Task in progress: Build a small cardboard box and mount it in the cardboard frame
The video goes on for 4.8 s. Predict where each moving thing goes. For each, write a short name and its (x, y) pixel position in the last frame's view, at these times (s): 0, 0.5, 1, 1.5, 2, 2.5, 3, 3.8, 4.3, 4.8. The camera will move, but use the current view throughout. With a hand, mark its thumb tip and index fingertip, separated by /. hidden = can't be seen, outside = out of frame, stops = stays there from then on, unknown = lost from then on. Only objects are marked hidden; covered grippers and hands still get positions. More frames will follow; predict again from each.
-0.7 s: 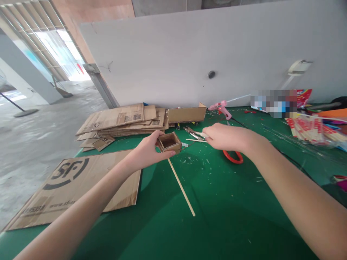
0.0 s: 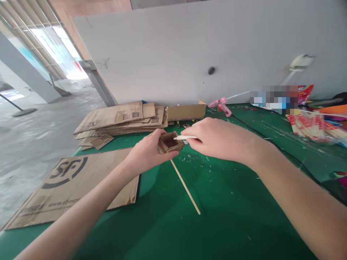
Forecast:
small open cardboard box: (171, 143) (173, 146) (170, 145) (170, 146) (173, 145) (151, 127) (150, 126) (159, 128) (169, 144) (169, 144)
white pen-shaped tool: (190, 137) (181, 141) (187, 137) (195, 132) (205, 125) (173, 139) (181, 142) (201, 137) (203, 117) (185, 142)
long wooden stick: (185, 186) (185, 186) (185, 186) (185, 186) (165, 189) (165, 144) (170, 140) (209, 172) stops
left hand: (178, 152)/(168, 137) (181, 156)/(171, 142) (181, 154)/(172, 143) (177, 153)/(169, 144) (174, 152)/(170, 139) (156, 130)/(144, 127) (157, 130)/(142, 128) (161, 137)/(152, 122) (165, 150)/(165, 132) (168, 150)/(167, 133)
right hand: (193, 138)/(194, 145) (188, 143)/(189, 148) (190, 147)/(186, 150) (188, 146)/(179, 144) (208, 124)/(202, 127) (167, 149)/(168, 143) (186, 147)/(180, 148) (216, 144)/(211, 148) (217, 89)/(208, 118) (181, 141)/(178, 142)

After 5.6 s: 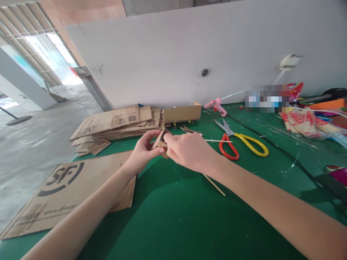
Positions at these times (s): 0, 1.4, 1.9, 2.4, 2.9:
small open cardboard box: (162, 142) (154, 133) (161, 152) (156, 157) (159, 161)
white pen-shaped tool: hidden (177, 136) (191, 120) (175, 132) (168, 130)
left hand: (165, 150)/(162, 134) (154, 140)/(148, 129) (153, 161)/(157, 141) (153, 166)/(162, 152) (156, 171)/(165, 155)
right hand: (169, 146)/(167, 143) (192, 150)/(177, 143) (196, 128)/(189, 128) (179, 135)/(176, 134) (183, 138)/(182, 139)

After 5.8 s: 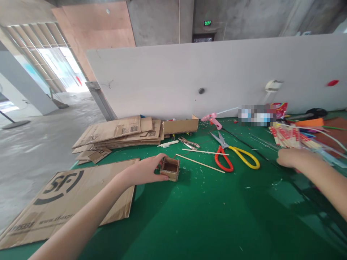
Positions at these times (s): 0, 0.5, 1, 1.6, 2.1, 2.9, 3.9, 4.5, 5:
small open cardboard box: (170, 168) (170, 169) (174, 155) (170, 158) (169, 154) (169, 162) (167, 167) (167, 166) (168, 164)
left hand: (169, 177)/(169, 162) (170, 178)/(168, 163) (176, 166)/(169, 150) (178, 167)/(169, 152) (171, 158)/(164, 153) (162, 151)/(170, 150) (163, 163)/(167, 157) (160, 160)/(165, 158) (161, 160)/(167, 154)

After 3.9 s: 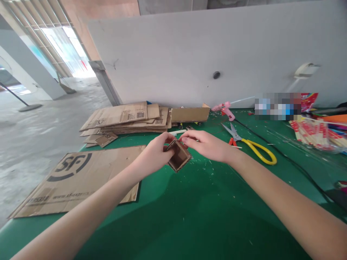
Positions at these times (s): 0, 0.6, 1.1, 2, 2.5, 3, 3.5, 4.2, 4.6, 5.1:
small open cardboard box: (178, 155) (176, 154) (179, 152) (183, 151) (192, 153) (195, 156) (192, 154) (195, 158) (196, 155) (196, 151)
left hand: (173, 151)/(178, 144) (170, 147)/(175, 146) (171, 147)/(178, 141) (187, 163)/(184, 142) (199, 167)/(192, 144) (200, 169)/(182, 131) (195, 164)/(185, 134) (189, 161)/(183, 130) (190, 162)/(183, 128) (195, 162)/(186, 127)
right hand: (182, 138)/(180, 145) (182, 139)/(181, 147) (204, 123)/(205, 130) (184, 143)/(182, 145) (191, 146)/(195, 147) (193, 148)/(194, 150) (193, 145)/(193, 146) (197, 145)/(202, 154) (200, 146)/(202, 144) (202, 140)/(198, 136)

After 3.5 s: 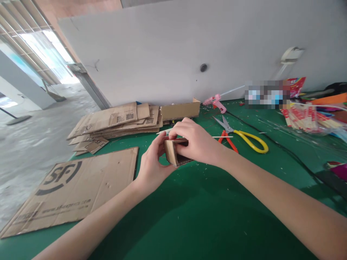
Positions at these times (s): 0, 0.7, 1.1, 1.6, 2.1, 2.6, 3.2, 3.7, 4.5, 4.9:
small open cardboard box: (176, 152) (174, 157) (173, 154) (175, 150) (179, 152) (176, 148) (176, 145) (187, 124) (171, 127) (164, 115)
left hand: (181, 162)/(167, 132) (173, 160)/(158, 129) (173, 161)/(157, 127) (178, 161)/(164, 125) (187, 164)/(170, 130) (181, 157)/(165, 125) (179, 154)/(160, 119) (206, 149)/(192, 127) (194, 147)/(184, 120) (171, 127)/(175, 126)
right hand: (176, 143)/(175, 144) (174, 144)/(177, 153) (177, 144)/(173, 143) (179, 138)/(172, 134) (181, 138)/(173, 138) (180, 134)/(170, 129) (180, 131)/(172, 130) (190, 117)/(188, 110) (181, 128)/(172, 122) (179, 130)/(168, 115)

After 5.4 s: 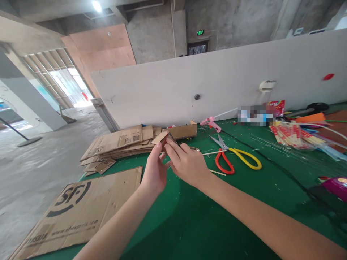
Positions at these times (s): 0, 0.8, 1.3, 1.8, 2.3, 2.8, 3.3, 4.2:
small open cardboard box: (162, 140) (157, 144) (159, 147) (163, 148) (163, 149) (164, 149) stops
left hand: (162, 143)/(167, 139) (162, 143)/(160, 144) (165, 146)/(162, 146) (168, 147)/(166, 148) (168, 148)/(166, 149) (169, 150)/(167, 152) (171, 151)/(169, 152) (173, 154)/(171, 160)
right hand: (174, 156)/(164, 145) (169, 156)/(164, 146) (171, 148)/(172, 155) (174, 149)/(174, 155) (174, 151)/(176, 157) (175, 151)/(177, 157) (177, 153)/(178, 157) (178, 156)/(178, 160)

